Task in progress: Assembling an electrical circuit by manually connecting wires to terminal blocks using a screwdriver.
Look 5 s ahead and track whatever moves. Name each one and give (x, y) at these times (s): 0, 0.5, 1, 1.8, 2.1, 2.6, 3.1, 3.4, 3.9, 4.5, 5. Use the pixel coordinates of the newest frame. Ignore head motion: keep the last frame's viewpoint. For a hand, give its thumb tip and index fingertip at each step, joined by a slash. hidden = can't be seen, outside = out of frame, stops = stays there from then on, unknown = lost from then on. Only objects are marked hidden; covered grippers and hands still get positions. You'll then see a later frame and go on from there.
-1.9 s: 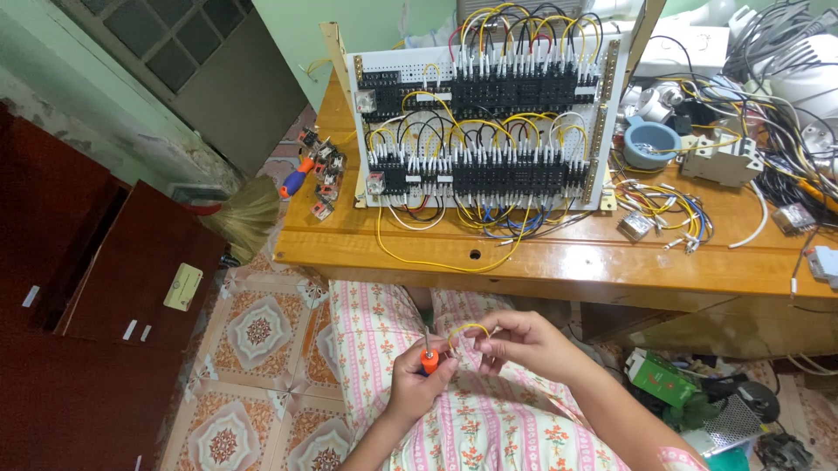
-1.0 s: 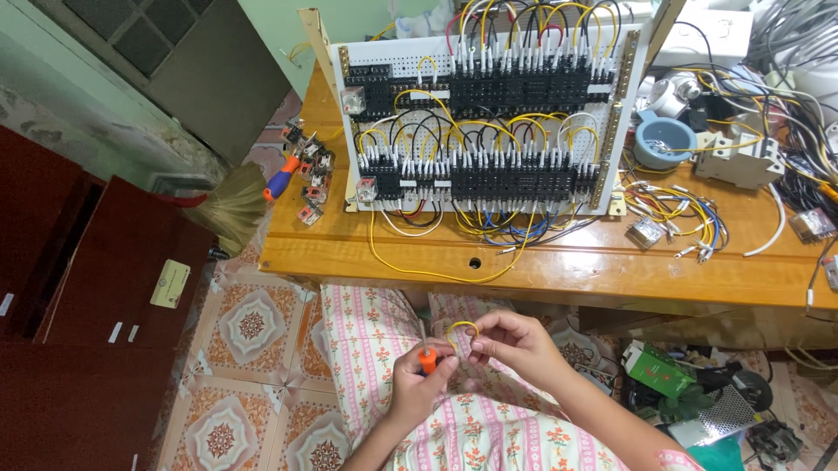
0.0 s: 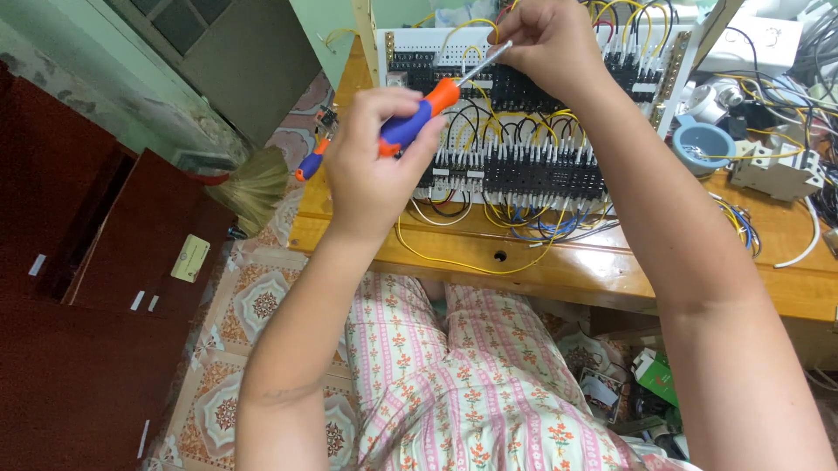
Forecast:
orange and blue screwdriver: (441, 97) (460, 90) (488, 96) (492, 102) (477, 97) (470, 98) (481, 98) (475, 96) hidden hidden (484, 87)
short yellow jumper wire: (474, 21) (471, 29) (478, 1) (470, 13) (470, 6) (468, 14) (466, 17) (463, 12) stops
left hand: (439, 123)/(407, 106) (462, 99)/(447, 77) (486, 128)/(503, 97) (506, 108)/(489, 58) (486, 100)/(466, 46) (481, 115)/(453, 44) (476, 109)/(475, 63) (481, 100)/(465, 55) (460, 116)/(515, 46) (475, 102)/(515, 52) (467, 117)/(512, 84)
right hand: (498, 55)/(496, 42) (490, 60)/(495, 50) (494, 50)/(502, 43) (488, 60)/(491, 51) (492, 56)/(496, 48) (489, 61)/(495, 50) (490, 67)/(497, 60) (486, 67)/(494, 60) (490, 62)/(483, 46) (491, 64)/(484, 49) (497, 56)/(489, 48)

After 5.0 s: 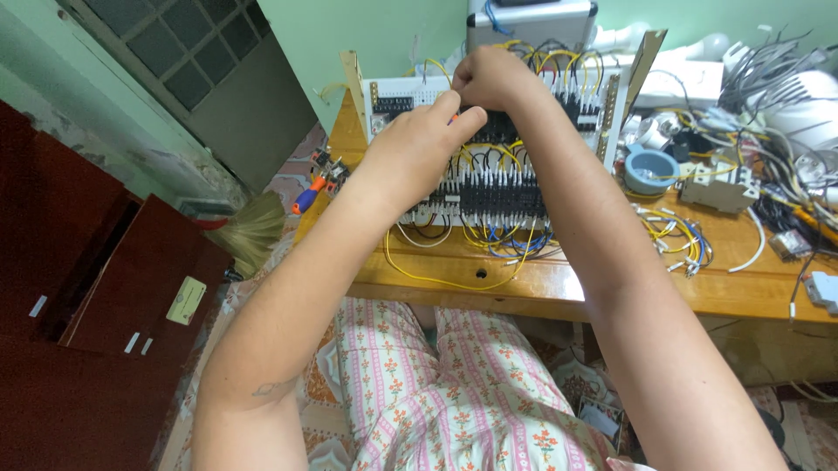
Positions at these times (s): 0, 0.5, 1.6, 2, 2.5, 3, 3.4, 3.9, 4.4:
orange and blue screwdriver: (453, 119) (420, 129) (391, 125) (376, 133) (394, 132) (401, 132) (407, 132) (402, 131) (411, 135)
short yellow jumper wire: (437, 63) (436, 62) (444, 71) (433, 78) (429, 85) (431, 89) (430, 86) stops
left hand: (441, 144)/(476, 116) (412, 147)/(416, 129) (384, 149)/(388, 128) (391, 157)/(393, 131) (399, 162)/(399, 133) (421, 160)/(424, 144) (412, 152)/(419, 121) (410, 137)/(387, 88) (414, 136)/(398, 109)
right hand: (469, 98)/(461, 92) (450, 83)/(458, 82) (429, 97)/(428, 88) (423, 101)/(419, 99) stops

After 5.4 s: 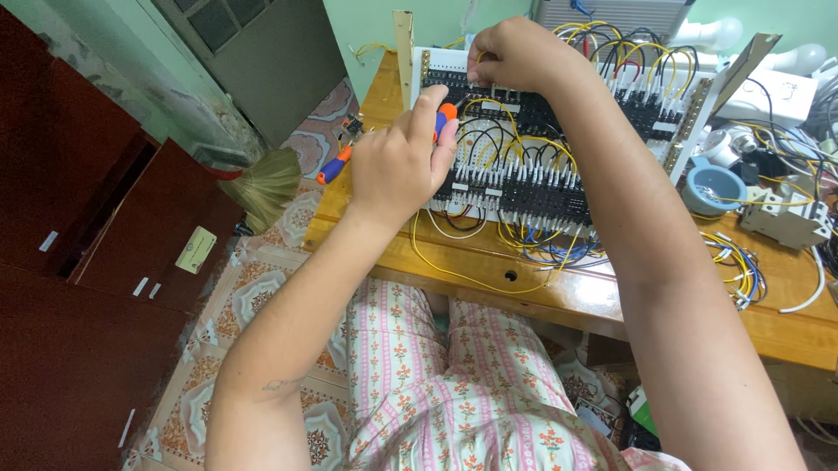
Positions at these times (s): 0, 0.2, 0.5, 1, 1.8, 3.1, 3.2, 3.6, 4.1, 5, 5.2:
left hand: (443, 119)/(434, 83) (443, 126)/(430, 76) (451, 121)/(423, 65) (437, 119)/(418, 61) (449, 108)/(437, 76) (467, 122)/(415, 76) (431, 114)/(424, 78) (441, 115)/(441, 64) (427, 133)/(462, 65) (462, 123)/(448, 76) (447, 136)/(473, 115)
right hand: (479, 74)/(475, 72) (477, 77)/(475, 72) (484, 73)/(476, 73) (485, 72)/(478, 74) (471, 80)/(467, 56) (477, 73)/(468, 69) (476, 73)/(467, 70) (478, 72)/(465, 67) (474, 71)/(468, 61) (473, 74)/(462, 66) (476, 71)/(463, 67)

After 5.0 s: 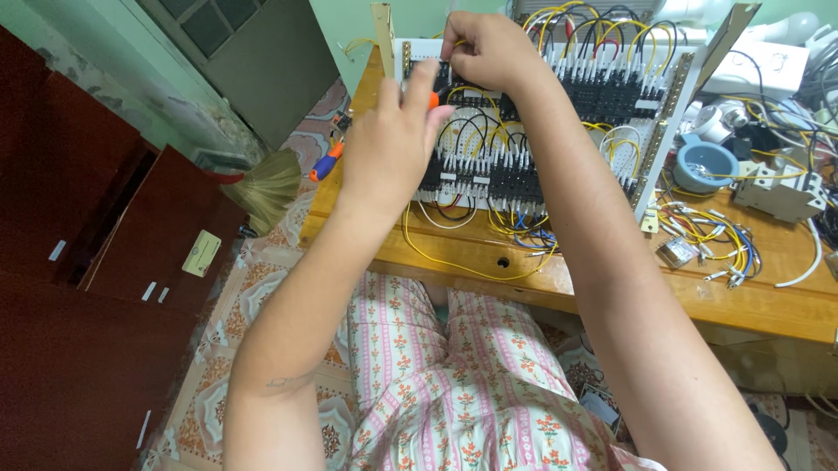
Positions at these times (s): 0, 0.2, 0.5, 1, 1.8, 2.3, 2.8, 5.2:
orange and blue screwdriver: (433, 101) (434, 96) (437, 98) (415, 87) (396, 234) (393, 337) (393, 340) (400, 347)
short yellow jumper wire: (461, 42) (461, 41) (460, 43) (461, 41) (476, 35) stops
left hand: (448, 111)/(429, 63) (432, 124)/(456, 101) (430, 104)/(439, 66) (422, 116)/(453, 69) (373, 240)/(371, 230) (366, 335)/(373, 334) (368, 338)/(374, 338) (375, 342)/(381, 343)
right hand: (460, 61)/(448, 54) (462, 58)/(449, 54) (460, 60)/(448, 55) (460, 60)/(450, 54) (458, 33)/(460, 30) unknown

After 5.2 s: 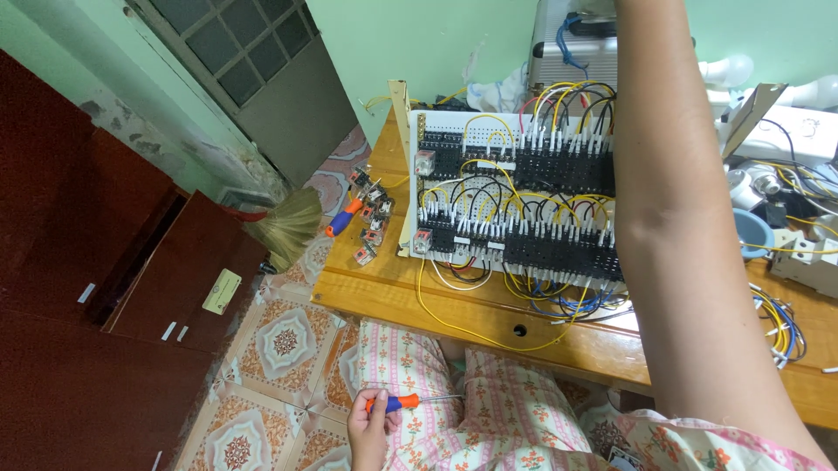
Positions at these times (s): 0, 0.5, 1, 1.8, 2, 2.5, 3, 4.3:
orange and blue screwdriver: (407, 402) (405, 398) (387, 376) (386, 380) (384, 382) (360, 401) (448, 440) hidden
short yellow jumper wire: hidden hidden hidden (709, 274) (719, 265) (611, 342) (487, 430) (478, 464)
left hand: (381, 395)/(388, 396) (379, 391)/(385, 391) (359, 378)/(370, 371) (357, 378)/(365, 370) (356, 380)/(363, 372) (318, 391)/(333, 384) (483, 441)/(479, 431) outside

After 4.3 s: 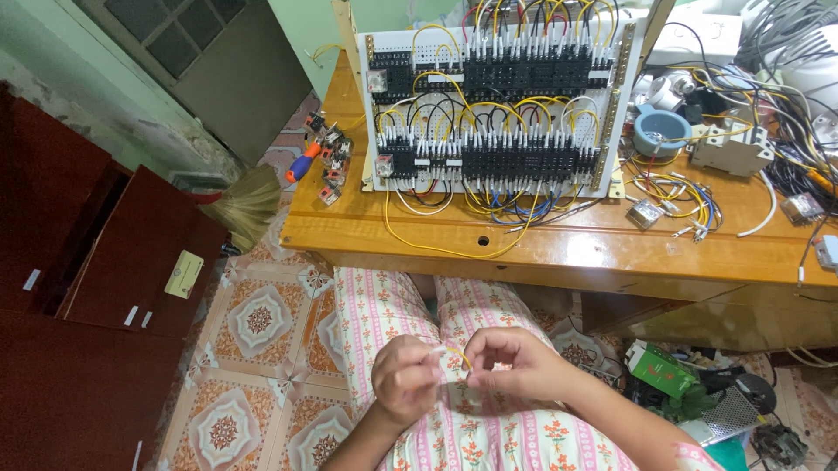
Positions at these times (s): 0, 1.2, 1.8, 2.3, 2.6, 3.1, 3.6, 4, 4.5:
orange and blue screwdriver: hidden (394, 254) (402, 75) (412, 142) (413, 160) (406, 98) (415, 88) hidden hidden
short yellow jumper wire: (457, 349) (473, 33) (412, 37) (413, 38) (420, 51) (416, 44) stops
left hand: (439, 366)/(432, 372) (409, 259)/(402, 235) (412, 94)/(394, 67) (420, 167)/(411, 152) (416, 188)/(414, 185) (412, 118)/(401, 97) (421, 106)/(414, 83) (418, 109)/(427, 68) (441, 90)/(424, 64)
right hand: (475, 387)/(471, 372) (481, 68)/(483, 60) (429, 54)/(431, 46) (431, 54)/(433, 47) stops

